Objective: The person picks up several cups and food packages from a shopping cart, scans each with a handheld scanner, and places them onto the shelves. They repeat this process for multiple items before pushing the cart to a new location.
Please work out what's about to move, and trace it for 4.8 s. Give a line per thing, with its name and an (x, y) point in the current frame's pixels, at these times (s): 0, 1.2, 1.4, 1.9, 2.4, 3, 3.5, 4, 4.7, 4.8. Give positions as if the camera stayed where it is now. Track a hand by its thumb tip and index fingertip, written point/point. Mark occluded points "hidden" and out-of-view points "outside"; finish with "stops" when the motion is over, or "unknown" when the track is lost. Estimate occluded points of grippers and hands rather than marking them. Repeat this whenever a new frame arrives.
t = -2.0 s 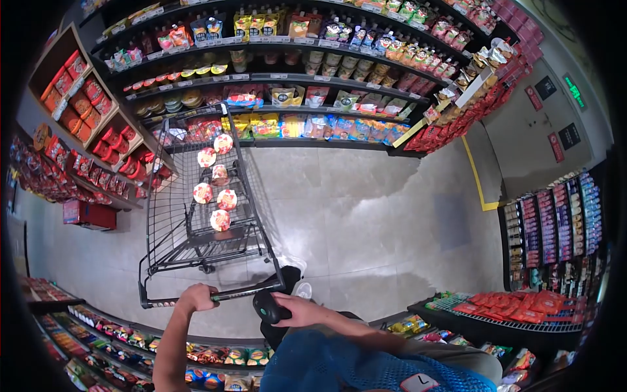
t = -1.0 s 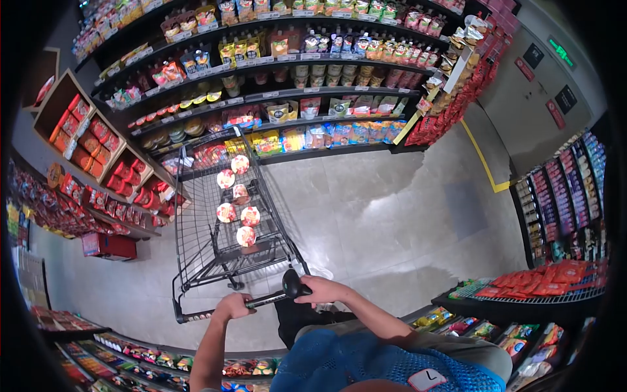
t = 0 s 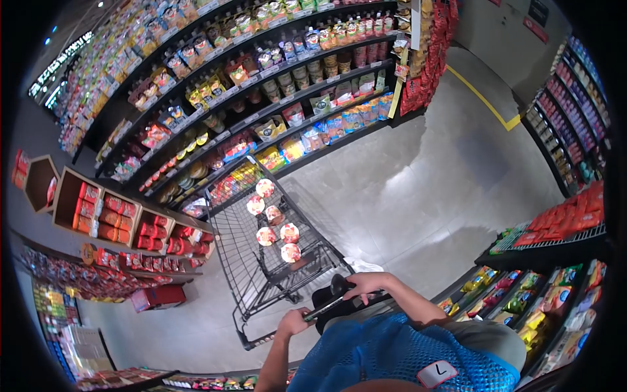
black wire shopping cart: (271, 240) (269, 244) (260, 247) (253, 247) (241, 243) (230, 236) (228, 235) (223, 237) (217, 241) (217, 242)
black handheld barcode scanner: (339, 284) (347, 279) (343, 279) (335, 283) (321, 285) (300, 280) (297, 276) (290, 283) (278, 290) (279, 290)
left hand: (315, 322)/(310, 315) (304, 302)/(300, 297) (263, 309)/(247, 301) (250, 316)/(234, 307) (241, 311)/(226, 303) (227, 303)/(213, 295) (225, 302)/(212, 294) (221, 300)/(208, 293) (213, 300)/(202, 293) (213, 301)/(202, 293)
right hand: (345, 299)/(349, 292) (346, 294)/(354, 285) (341, 293)/(349, 287) (330, 297)/(340, 292) (318, 298)/(327, 291) (297, 291)/(309, 290) (296, 288)/(307, 289) (287, 295)/(301, 293) (277, 301)/(289, 299) (277, 300)/(290, 299)

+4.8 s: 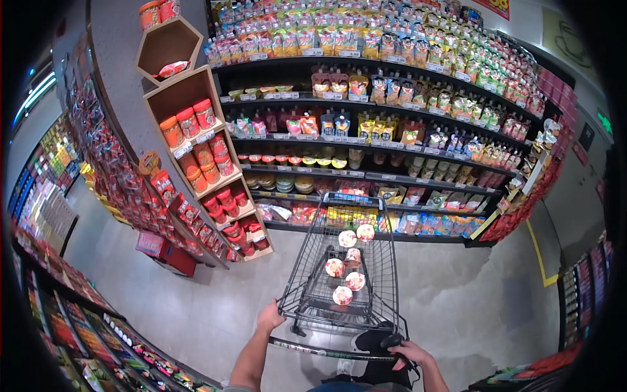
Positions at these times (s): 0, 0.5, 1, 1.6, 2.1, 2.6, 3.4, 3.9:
black wire shopping cart: (347, 270) (348, 273) (347, 275) (348, 276) (349, 276) (352, 277) (351, 282) (353, 282)
black handheld barcode scanner: (392, 341) (394, 342) (394, 345) (394, 347) (394, 347) (394, 349) (392, 355) (396, 356)
right hand: (390, 350)/(393, 352) (392, 350)/(395, 353) (392, 354)/(393, 355) (393, 356)/(394, 357) (393, 355)/(395, 356) (393, 357)/(393, 359) (390, 361)/(393, 365) (392, 364)/(393, 368)

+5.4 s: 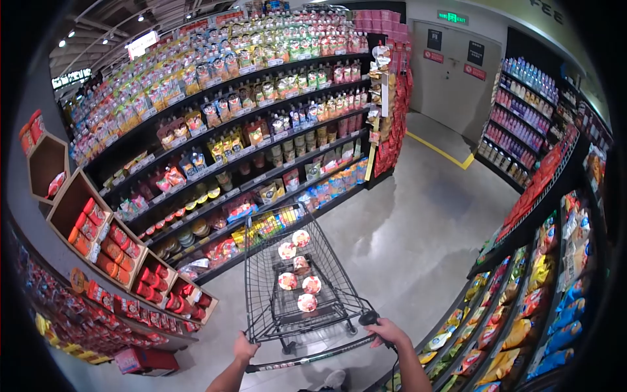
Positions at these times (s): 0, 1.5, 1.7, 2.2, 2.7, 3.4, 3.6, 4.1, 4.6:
black wire shopping cart: (297, 281) (326, 267) (319, 261) (323, 266) stops
black handheld barcode scanner: (369, 318) (355, 325) (352, 328) (318, 336) (318, 325) (252, 244) (207, 215) (193, 206) (201, 182)
left hand: (261, 346)/(244, 336) (242, 337)/(238, 334) (244, 331)/(242, 329) (238, 326)/(239, 323) (235, 333)/(239, 325) (148, 216)/(149, 213) (136, 188)/(134, 185) (145, 155)/(137, 155) (146, 150)/(136, 145)
right hand: (366, 327)/(368, 328) (355, 329)/(359, 334) (349, 331)/(355, 337) (312, 339)/(316, 341) (313, 329)/(320, 333) (244, 250)/(258, 250) (200, 222)/(209, 223) (188, 212)/(194, 211) (197, 187)/(202, 185)

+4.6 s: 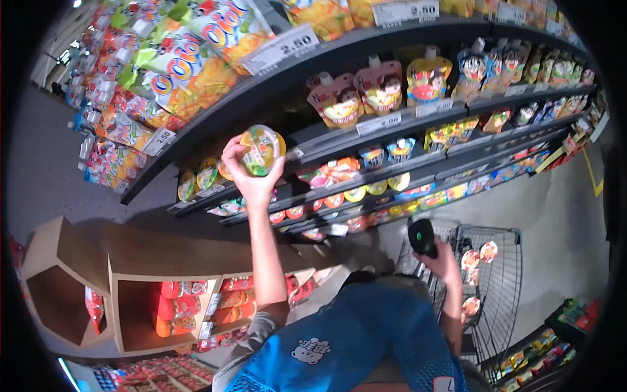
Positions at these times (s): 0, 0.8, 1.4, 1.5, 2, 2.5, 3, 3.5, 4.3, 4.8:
black handheld barcode scanner: (422, 238) (439, 247) (410, 258) (402, 263) (356, 304) (364, 372) outside outside (427, 356) (397, 377)
yellow jelly cup with green-trimmed lid: (262, 150) (367, 222) (357, 241) (350, 245) (314, 279) (339, 330) (393, 389) (421, 365) (389, 315) (382, 325)
left hand: (279, 156)/(243, 144) (343, 234)/(378, 181) (334, 226)/(367, 205) (322, 233)/(359, 211) (285, 267)/(337, 249) (332, 314)/(377, 333) outside/(415, 388) (413, 379)/(419, 367) (386, 329)/(393, 311) (378, 310)/(392, 317)
right hand: (417, 256)/(424, 242) (433, 281)/(434, 246) (413, 283)/(408, 260) (403, 289)/(399, 266) (349, 329)/(355, 309) (352, 386)/(361, 372) outside outside (412, 366)/(417, 361) (385, 389)/(391, 382)

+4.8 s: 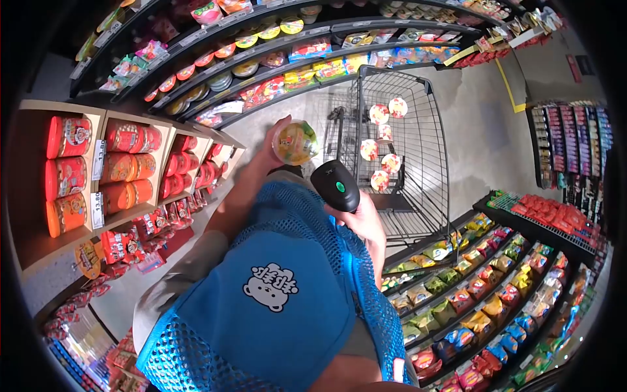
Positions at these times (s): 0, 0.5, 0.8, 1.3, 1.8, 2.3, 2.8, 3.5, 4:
black handheld barcode scanner: (336, 186) (336, 231) (365, 215) (306, 143) (282, 74) (306, 38) (322, 44) (315, 64) (340, 116)
yellow jelly cup with green-trimmed lid: (295, 143) (294, 184) (308, 202) (286, 175) (264, 93) (272, 53) outside outside outside
left hand: (285, 116)/(303, 124) (290, 156)/(305, 166) (297, 180)/(312, 184) (272, 136)/(303, 161) (229, 92)/(221, 66) (262, 61)/(267, 44) outside outside outside
right hand: (328, 211)/(331, 199) (329, 257)/(331, 243) (341, 230)/(345, 224) (295, 172)/(299, 155) (269, 88)/(274, 83) (292, 50)/(298, 52) (310, 51)/(311, 52) (299, 71)/(301, 72) (322, 119)/(324, 122)

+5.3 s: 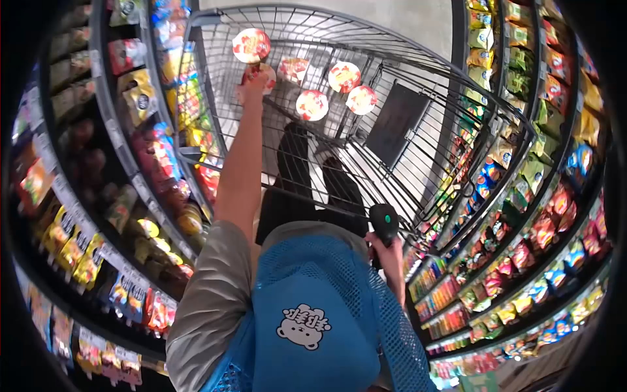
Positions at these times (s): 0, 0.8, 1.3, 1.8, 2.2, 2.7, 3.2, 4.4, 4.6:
black handheld barcode scanner: (384, 221) (378, 233) (395, 295) (377, 323) (368, 325) (330, 308) (251, 292) (274, 284) (275, 280)
red and white food cup: (260, 79) (292, 83) (350, 225) (346, 277) (319, 282) (158, 218) (110, 164) stops
left hand: (267, 77)/(251, 77) (292, 95)/(288, 95) (342, 260)/(351, 262) (336, 305)/(370, 303) (317, 311)/(337, 308) (152, 247)/(158, 229) (103, 185)/(105, 172) (108, 171)/(115, 164) (110, 171)/(115, 166)
right hand: (369, 235)/(371, 236) (362, 245)/(366, 247) (382, 310)/(387, 296) (373, 334)/(374, 321) (365, 336)/(365, 325) (330, 322)/(331, 309) (252, 309)/(248, 292) (274, 298)/(273, 284) (277, 293)/(275, 278)

